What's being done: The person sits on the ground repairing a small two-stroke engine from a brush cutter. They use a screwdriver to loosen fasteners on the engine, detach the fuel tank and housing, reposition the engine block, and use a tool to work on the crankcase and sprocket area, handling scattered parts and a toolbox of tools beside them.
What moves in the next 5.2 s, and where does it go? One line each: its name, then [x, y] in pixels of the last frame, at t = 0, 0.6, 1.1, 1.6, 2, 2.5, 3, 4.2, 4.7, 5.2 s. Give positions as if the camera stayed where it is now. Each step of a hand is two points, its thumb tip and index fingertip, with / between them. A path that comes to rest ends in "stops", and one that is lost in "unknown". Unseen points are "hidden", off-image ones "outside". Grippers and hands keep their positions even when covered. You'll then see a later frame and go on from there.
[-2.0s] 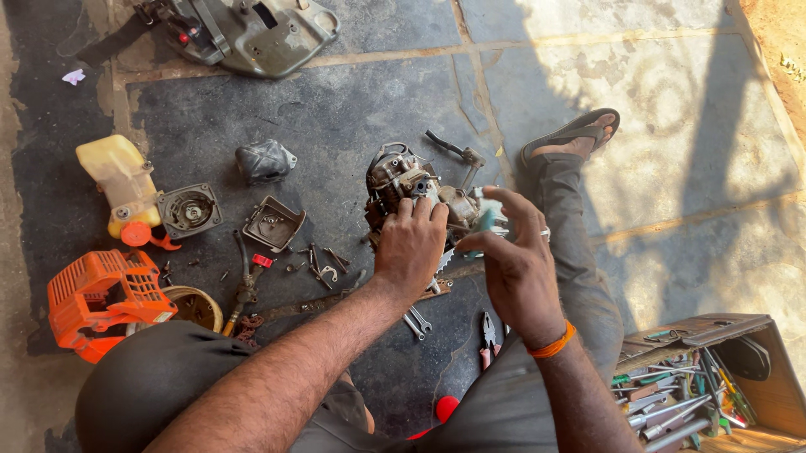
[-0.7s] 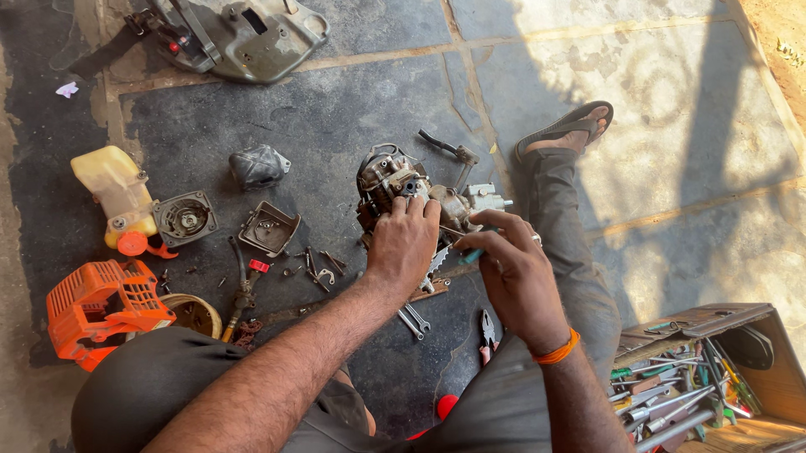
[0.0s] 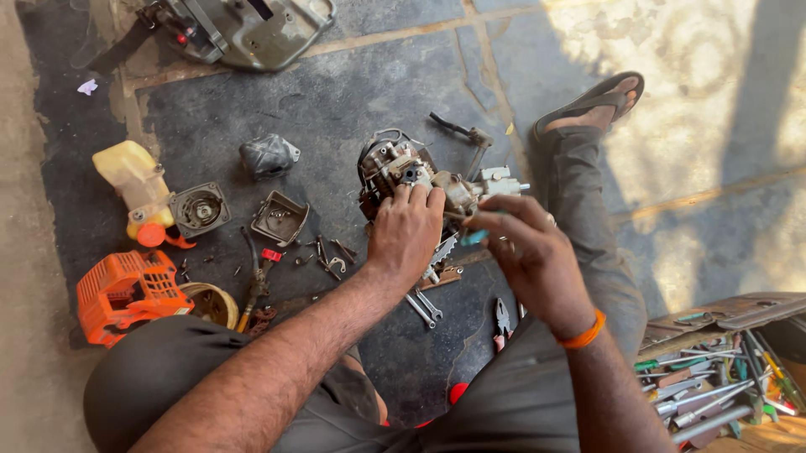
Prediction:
teal T-handle screwdriver: [472, 237] [541, 254] [479, 259] [470, 262] [473, 263] [481, 260] [486, 268] [568, 181] [467, 155] [452, 163]
small metal engine block: [418, 186] [418, 191] [420, 191] [414, 189] [420, 192] [423, 204] [423, 204] [424, 189] stops
left hand: [427, 213]/[425, 203] [420, 216]/[419, 203] [424, 214]/[421, 201] [417, 209]/[409, 201] [416, 209]/[410, 201] [309, 148]/[311, 175] [295, 292]/[287, 296] [435, 207]/[380, 182] [436, 206]/[388, 181] [431, 206]/[388, 181]
right hand: [487, 241]/[467, 218] [538, 263]/[545, 247] [477, 265]/[478, 255] [466, 269]/[466, 258] [470, 271]/[468, 260] [479, 269]/[477, 258] [485, 276]/[483, 266] [560, 194]/[569, 167] [463, 163]/[474, 138] [441, 166]/[454, 136]

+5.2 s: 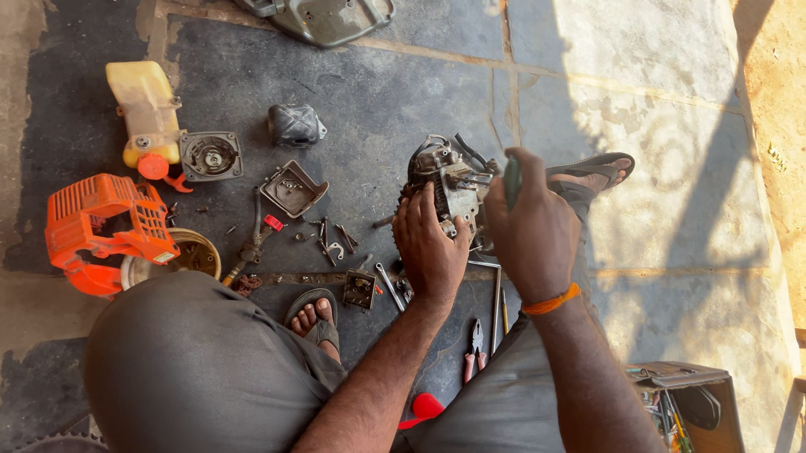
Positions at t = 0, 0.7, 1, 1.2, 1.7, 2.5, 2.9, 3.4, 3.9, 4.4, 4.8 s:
teal T-handle screwdriver: [510, 181] [499, 173] [497, 180] [497, 185] [495, 196] [495, 197] [495, 198] [506, 194] [513, 186] [496, 183] [481, 162]
left hand: [457, 216]/[426, 183] [455, 223]/[427, 185] [450, 226]/[424, 187] [448, 227]/[423, 186] [443, 225]/[420, 184] [452, 225]/[424, 185] [450, 222]/[423, 183] [451, 223]/[424, 184] [449, 222]/[423, 182] [459, 208]/[428, 171] [459, 205]/[426, 166]
right hand: [501, 181]/[518, 159] [488, 155]/[508, 177] [487, 166]/[496, 174] [463, 182]/[484, 174] [524, 193]/[529, 188] [522, 200]/[489, 162] [500, 190]/[545, 191] [485, 189]/[523, 163] [494, 200]/[523, 190] [489, 202]/[505, 172] [487, 186]/[484, 165]

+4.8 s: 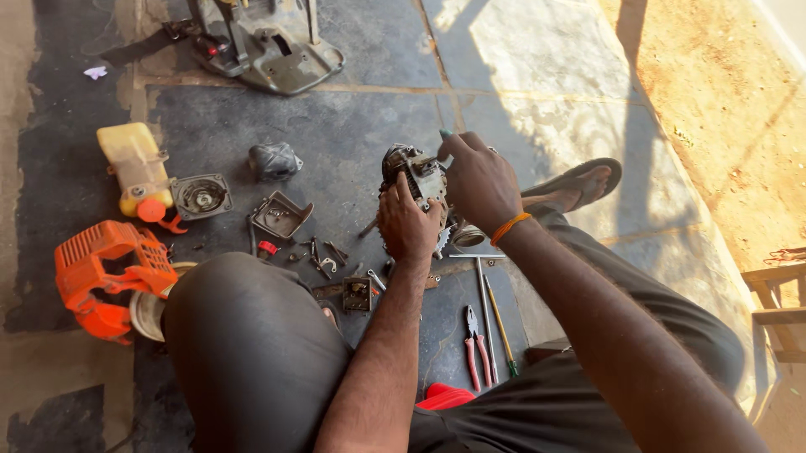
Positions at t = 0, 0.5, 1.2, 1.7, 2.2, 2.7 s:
teal T-handle screwdriver: [442, 146] [456, 160] [453, 151] [457, 172] [462, 170] [467, 168]
left hand: [431, 198]/[397, 170] [432, 203]/[397, 174] [437, 205]/[390, 178] [431, 191]/[419, 164] [429, 193]/[416, 172] [430, 192]/[418, 172]
right hand: [451, 164]/[444, 148] [472, 157]/[456, 150] [454, 173]/[451, 147] [469, 175]/[458, 141] [461, 185]/[447, 162] [463, 188]/[477, 156]

